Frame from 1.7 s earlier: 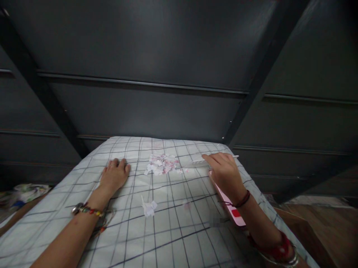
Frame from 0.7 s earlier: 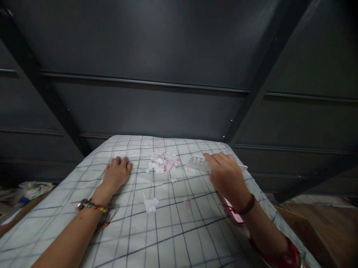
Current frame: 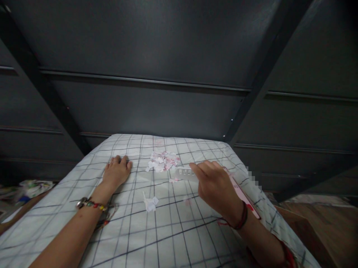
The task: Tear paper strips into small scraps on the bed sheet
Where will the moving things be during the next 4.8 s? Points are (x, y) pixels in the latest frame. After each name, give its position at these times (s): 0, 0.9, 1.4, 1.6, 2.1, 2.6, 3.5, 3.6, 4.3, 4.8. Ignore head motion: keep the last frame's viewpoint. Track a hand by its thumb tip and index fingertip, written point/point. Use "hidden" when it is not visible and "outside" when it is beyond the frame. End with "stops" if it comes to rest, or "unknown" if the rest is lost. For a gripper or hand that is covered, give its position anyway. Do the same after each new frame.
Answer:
translucent white plastic card: (191, 173) (191, 166) (190, 165) (187, 172) (183, 177) (184, 173) (178, 180) (177, 181) (186, 167) (182, 168)
right hand: (203, 175)/(188, 169) (204, 170)/(189, 161) (205, 169)/(192, 164) (202, 172)/(188, 170) (198, 175)/(182, 174) (200, 174)/(184, 171) (195, 180)/(177, 177) (193, 181)/(177, 179) (201, 166)/(186, 165) (196, 166)/(183, 166)

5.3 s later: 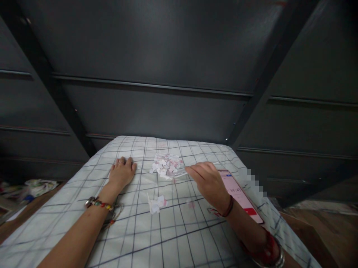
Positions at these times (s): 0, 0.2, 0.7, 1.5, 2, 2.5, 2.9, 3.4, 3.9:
translucent white plastic card: (183, 174) (189, 171) (190, 174) (190, 178) (189, 184) (187, 172) (188, 171) (190, 173) (177, 187)
right hand: (197, 173)/(184, 172) (203, 170)/(189, 170) (207, 169)/(195, 173) (206, 175)/(192, 178) (208, 174)/(195, 179) (204, 172)/(189, 171) (205, 172)/(189, 169) (210, 172)/(193, 172) (191, 181)/(183, 186)

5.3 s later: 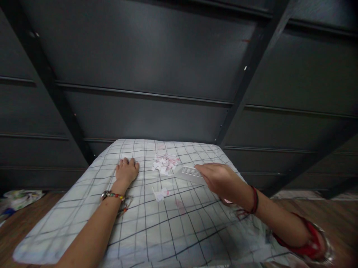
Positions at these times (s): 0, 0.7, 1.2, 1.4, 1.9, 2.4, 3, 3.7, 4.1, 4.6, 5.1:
translucent white plastic card: (190, 173) (180, 165) (179, 164) (175, 166) (175, 164) (177, 164) (163, 178) (184, 169) (169, 187) (174, 175) (182, 175)
small clump of white paper scraps: (161, 194) (161, 194) (161, 194) (161, 194) (161, 194) (161, 194) (161, 194) (173, 188) (174, 187) (174, 187) (180, 184)
right hand: (205, 172)/(196, 174) (191, 159)/(185, 162) (192, 158)/(183, 160) (186, 161)/(182, 164) (187, 159)/(182, 162) (187, 158)/(184, 162) (171, 166)/(170, 171) (194, 158)/(191, 163) (181, 177)/(176, 182) (189, 170)/(181, 173) (190, 170)/(186, 173)

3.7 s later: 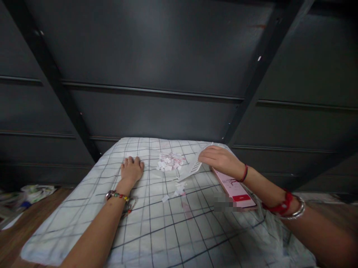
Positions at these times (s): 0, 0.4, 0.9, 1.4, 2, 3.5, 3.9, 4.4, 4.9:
translucent white plastic card: (191, 170) (175, 190) (181, 176) (189, 176) (182, 169) (191, 164) (192, 171) (198, 173) (197, 172)
small clump of white paper scraps: (180, 190) (181, 190) (181, 190) (188, 187) (187, 177) (196, 185) stops
right hand: (202, 159)/(198, 164) (189, 179)/(183, 184) (196, 172)/(188, 174) (198, 171)/(193, 174) (196, 161)/(189, 163) (205, 159)/(196, 159) (207, 165)/(199, 168) (210, 163)/(205, 168) (209, 164)/(204, 168)

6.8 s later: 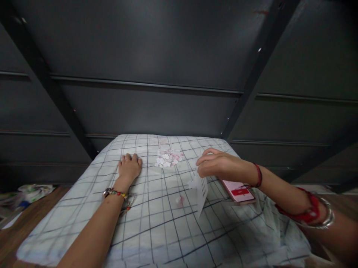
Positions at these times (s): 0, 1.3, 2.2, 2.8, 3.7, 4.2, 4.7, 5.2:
translucent white plastic card: (201, 191) (196, 168) (188, 182) (195, 169) (201, 162) (209, 168) (205, 162) (203, 166)
right hand: (204, 165)/(202, 177) (212, 157)/(203, 162) (195, 164)/(191, 171) (213, 157)/(202, 162) (218, 150)/(204, 153) (223, 153)/(211, 159) (215, 153)/(207, 159) (214, 157)/(206, 163)

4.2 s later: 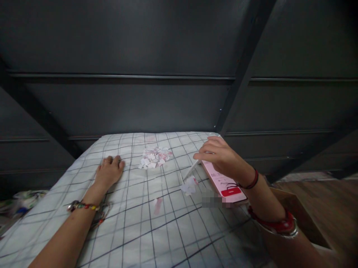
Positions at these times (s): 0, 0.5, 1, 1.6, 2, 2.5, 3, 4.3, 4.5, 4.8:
translucent white plastic card: (191, 170) (185, 165) (181, 170) (183, 175) (174, 181) (175, 164) (176, 161) (165, 163) (165, 167) (163, 164)
right hand: (207, 152)/(194, 160) (197, 153)/(189, 160) (193, 159)/(186, 166) (195, 161)/(187, 168) (189, 167)/(181, 175) (189, 156)/(180, 159) (194, 152)/(184, 155) (176, 161)/(169, 161) stops

